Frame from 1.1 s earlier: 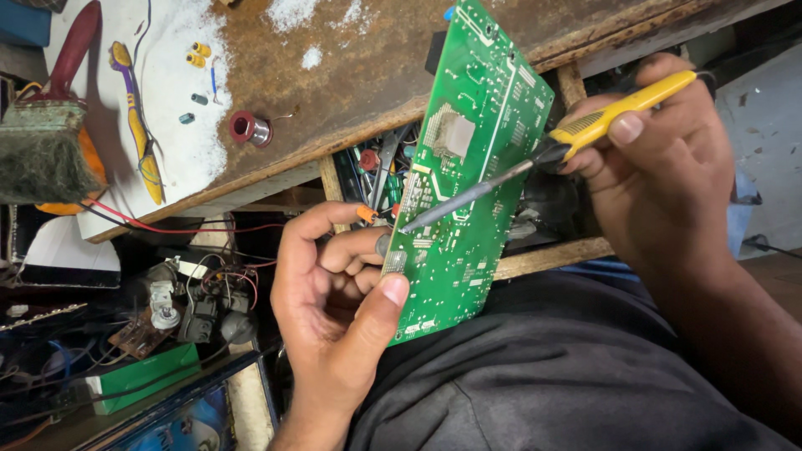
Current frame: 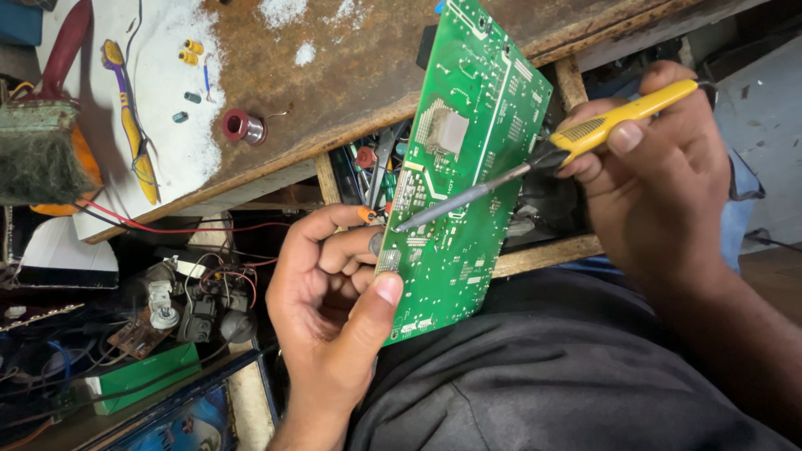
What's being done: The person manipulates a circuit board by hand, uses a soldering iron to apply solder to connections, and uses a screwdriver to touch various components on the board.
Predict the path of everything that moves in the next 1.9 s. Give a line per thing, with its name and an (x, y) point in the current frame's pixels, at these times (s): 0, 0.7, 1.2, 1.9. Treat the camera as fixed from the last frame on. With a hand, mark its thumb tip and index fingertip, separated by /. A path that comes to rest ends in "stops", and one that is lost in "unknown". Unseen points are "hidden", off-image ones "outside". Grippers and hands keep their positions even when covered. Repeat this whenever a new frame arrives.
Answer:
yellow-handled soldering iron: (560, 148) (582, 168) (600, 309) (597, 308)
left hand: (390, 278)/(357, 212) (387, 276)/(358, 211) (390, 271)/(367, 211) (390, 271)/(374, 207)
right hand: (630, 134)/(642, 90) (663, 168)/(688, 121) (671, 334)/(685, 294) (681, 321)/(676, 277)

